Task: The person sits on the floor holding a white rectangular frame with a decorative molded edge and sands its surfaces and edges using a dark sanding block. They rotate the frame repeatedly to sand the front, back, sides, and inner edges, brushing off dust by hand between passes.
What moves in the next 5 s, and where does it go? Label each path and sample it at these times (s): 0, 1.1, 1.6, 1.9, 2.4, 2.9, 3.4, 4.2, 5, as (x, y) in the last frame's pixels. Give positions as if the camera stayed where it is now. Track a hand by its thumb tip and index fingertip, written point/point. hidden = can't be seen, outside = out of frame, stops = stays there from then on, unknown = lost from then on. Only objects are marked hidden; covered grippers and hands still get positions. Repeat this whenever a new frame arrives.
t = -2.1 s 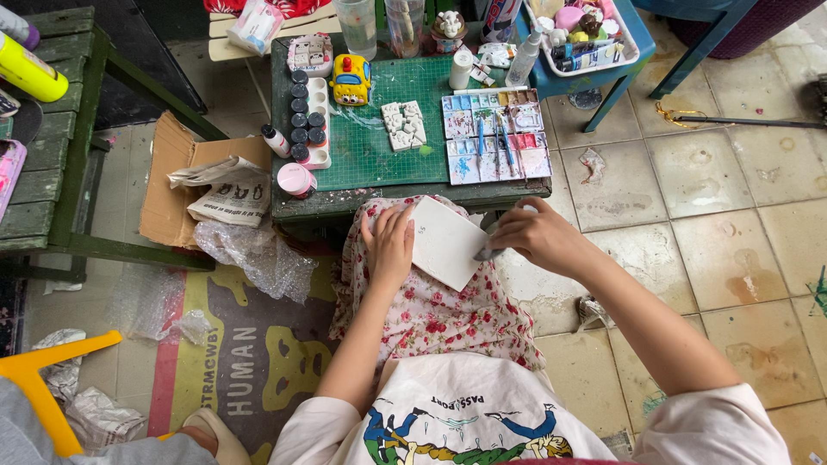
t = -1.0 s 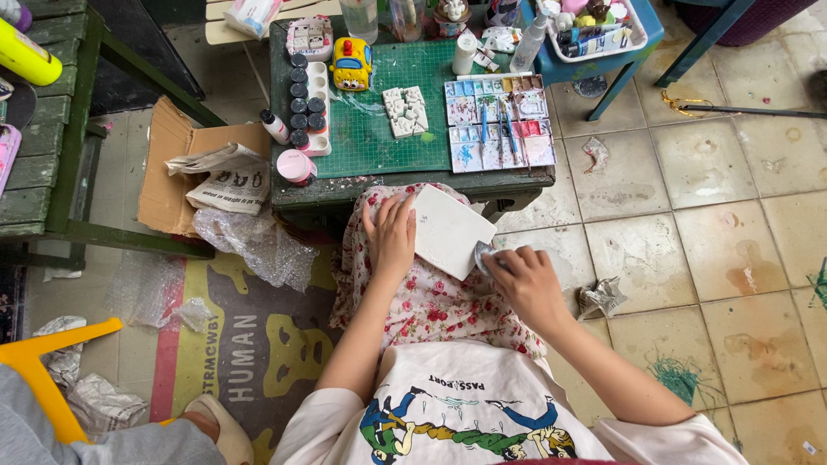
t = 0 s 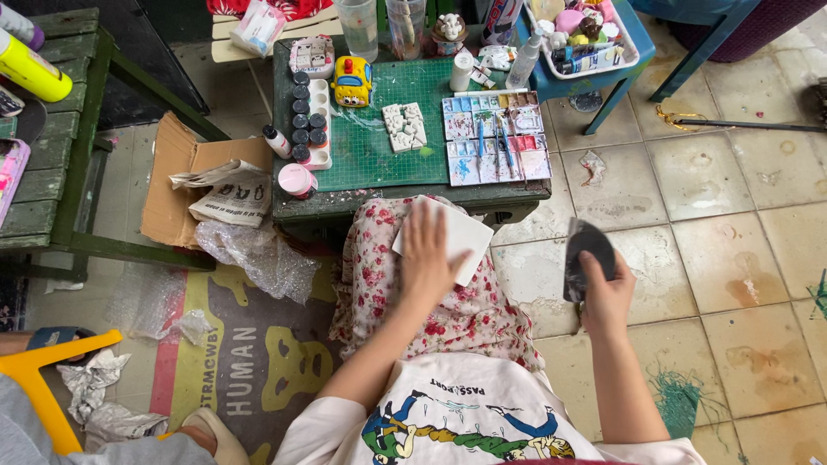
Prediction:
white rectangular plaster frame: (452, 239) (432, 231) (440, 232) (438, 230) (449, 244) (408, 223) (437, 229) (426, 212) (413, 197)
dark gray sandpaper pad: (588, 258) (628, 260) (603, 255) (581, 256) (558, 247) (548, 240) (533, 251) (499, 272) (525, 265)
left hand: (479, 244)/(443, 198) (491, 242)/(464, 206) (515, 299)/(520, 261) (485, 270)/(494, 231) (448, 292)/(476, 226) (355, 200)/(419, 180) (397, 195)/(431, 201) (383, 199)/(401, 196) (393, 217)/(402, 198)
right hand: (583, 249)/(586, 236) (629, 252)/(632, 246) (604, 246)/(605, 238) (583, 246)/(582, 236) (564, 233)/(556, 223) (554, 227)/(543, 224) (531, 240)/(535, 223) (504, 260)/(499, 253) (532, 254)/(532, 235)

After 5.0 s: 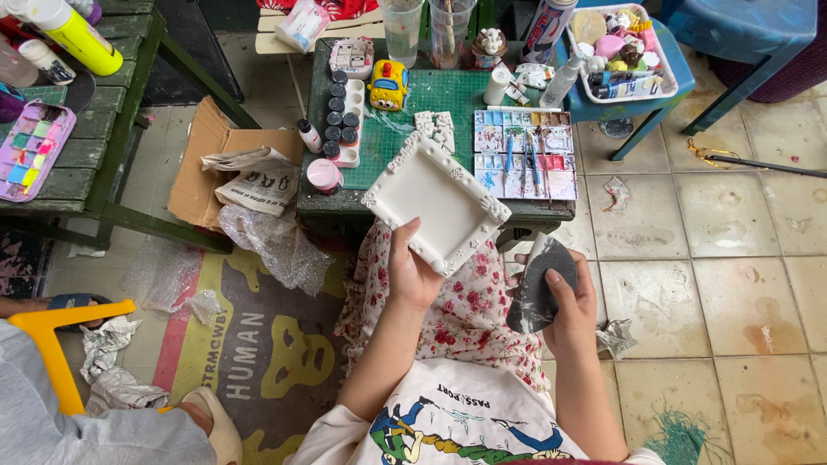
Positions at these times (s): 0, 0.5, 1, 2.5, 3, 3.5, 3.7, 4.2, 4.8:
white rectangular plaster frame: (435, 204) (446, 217) (450, 219) (442, 216) (434, 213) (434, 213) (435, 211) (427, 208) (442, 233)
dark gray sandpaper pad: (541, 284) (535, 280) (478, 287) (459, 283) (451, 309) (455, 313) (460, 285) (463, 341) (506, 211)
left hand: (414, 222)/(424, 204) (411, 223)/(433, 213) (418, 226)/(441, 221) (418, 221)/(440, 212) (410, 221)/(424, 210) (408, 219)/(426, 209) (407, 218)/(425, 209) (402, 200)/(432, 196) (419, 214)/(448, 216)
right hand: (549, 274)/(552, 255) (519, 279)/(526, 265) (467, 291)/(462, 279) (454, 289)/(451, 275) (446, 306)/(444, 297) (464, 322)/(449, 310) (467, 294)/(456, 282) (458, 363)/(462, 339) (502, 218)/(501, 198)

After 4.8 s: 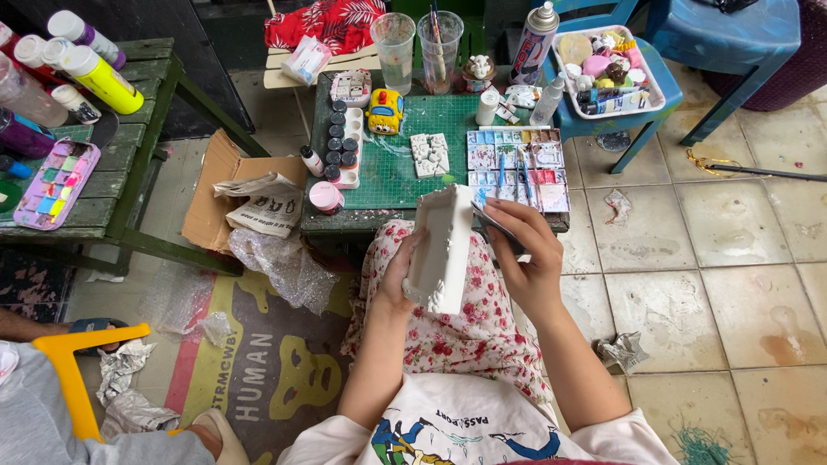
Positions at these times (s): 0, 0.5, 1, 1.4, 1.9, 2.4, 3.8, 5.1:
white rectangular plaster frame: (441, 248) (430, 233) (432, 233) (438, 249) (439, 262) (426, 265) (435, 272) (450, 241)
dark gray sandpaper pad: (496, 223) (499, 306) (482, 299) (503, 251) (503, 293) (487, 319) (463, 341) (550, 311)
left hand: (417, 230)/(447, 232) (409, 226)/(438, 224) (409, 228)/(433, 227) (420, 231)/(448, 233) (419, 234)/(447, 235) (408, 238)/(435, 235) (436, 246)/(463, 252) (437, 252)/(428, 229)
right hand: (494, 231)/(490, 211) (492, 310)/(485, 292) (477, 322)/(471, 299) (499, 259)/(496, 239) (496, 291)/(491, 276) (480, 326)/(471, 317) (484, 366)/(485, 353) (570, 289)/(555, 270)

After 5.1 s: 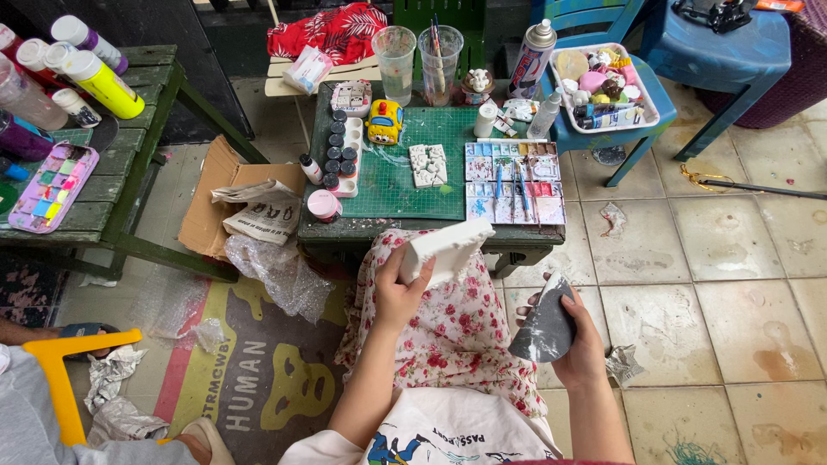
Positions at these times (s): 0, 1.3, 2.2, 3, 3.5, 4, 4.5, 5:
white rectangular plaster frame: (447, 251) (443, 276) (439, 274) (430, 270) (445, 263) (433, 252) (436, 270) (437, 261)
dark gray sandpaper pad: (545, 323) (482, 287) (463, 328) (534, 309) (540, 309) (523, 295) (479, 324) (471, 318)
left hand: (433, 262)/(425, 239) (452, 267)/(453, 239) (446, 265)/(446, 238) (470, 294)/(457, 233) (444, 308)/(448, 226) (447, 281)/(415, 210) (419, 245)/(420, 234) (426, 252)/(388, 237)
right hand: (566, 301)/(551, 282) (487, 300)/(479, 274) (480, 342)/(465, 320) (529, 308)/(527, 290) (533, 306)/(539, 287) (520, 287)/(528, 268) (487, 315)/(484, 306) (478, 311)/(480, 308)

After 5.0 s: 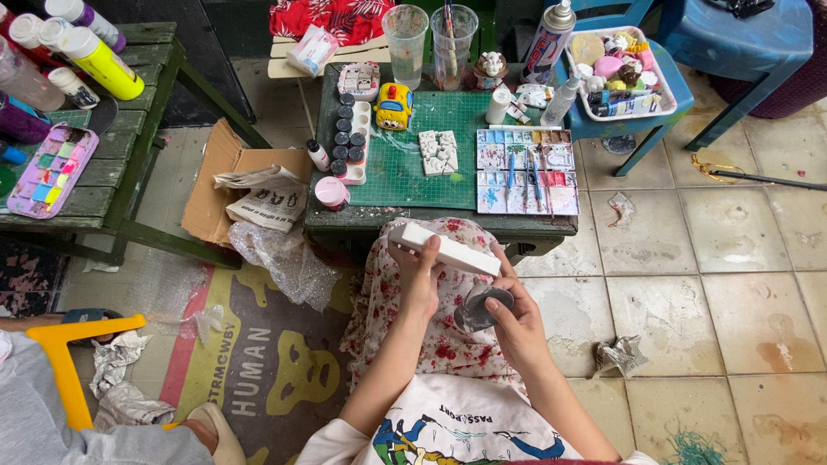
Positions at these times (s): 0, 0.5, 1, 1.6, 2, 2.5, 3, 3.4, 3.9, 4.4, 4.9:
white rectangular plaster frame: (447, 251) (435, 251) (447, 240) (451, 231) (451, 227) (462, 234) stops
dark gray sandpaper pad: (482, 309) (480, 287) (483, 272) (488, 239) (504, 266) (460, 269) (471, 269) (480, 252) (475, 260) (456, 280) (474, 259)
left hand: (436, 241)/(396, 226) (423, 250)/(385, 229) (416, 240)/(394, 231) (431, 252)/(423, 237) (440, 253)/(426, 239) (449, 266)/(437, 246) (453, 273)/(442, 251) stops
right hand: (489, 302)/(491, 299) (494, 279)/(490, 250) (500, 264)/(497, 250) (501, 224)/(498, 216) (497, 260)/(502, 244) (468, 288)/(459, 266) (473, 284)/(465, 264) (471, 279)/(467, 261) (474, 279)/(467, 262) (466, 294)/(457, 275) (475, 276)/(468, 260)

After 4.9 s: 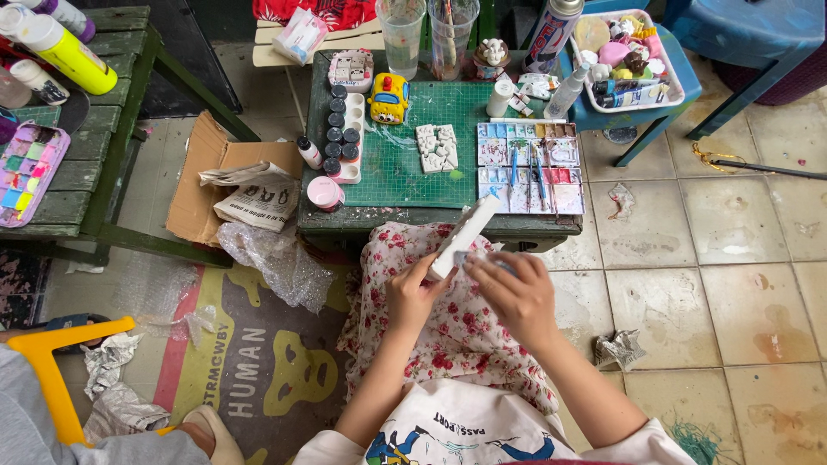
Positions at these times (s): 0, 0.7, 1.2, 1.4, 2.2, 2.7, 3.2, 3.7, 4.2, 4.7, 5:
white rectangular plaster frame: (464, 236) (458, 239) (456, 239) (455, 242) (444, 231) (437, 224) (440, 225) (442, 226) (464, 237) stops
dark gray sandpaper pad: (476, 261) (481, 252) (482, 245) (502, 225) (523, 212) (491, 197) (502, 197) (513, 244) (493, 226) (489, 236) (483, 245)
left hand: (452, 269)/(439, 253) (447, 270)/(433, 253) (445, 271)/(431, 253) (445, 271)/(430, 254) (429, 251)/(424, 238) (402, 208)/(407, 198) (404, 211)/(411, 200) (415, 226)/(413, 215) (457, 267)/(440, 250) stops
right hand: (477, 278)/(470, 262) (480, 268)/(475, 250) (485, 259)/(481, 240) (501, 249)/(495, 231) (520, 227)/(519, 212) (501, 212)/(487, 203) (500, 218)/(488, 204) (520, 252)/(514, 240) (505, 243)/(495, 221) (496, 263)/(485, 238) (489, 276)/(477, 253)

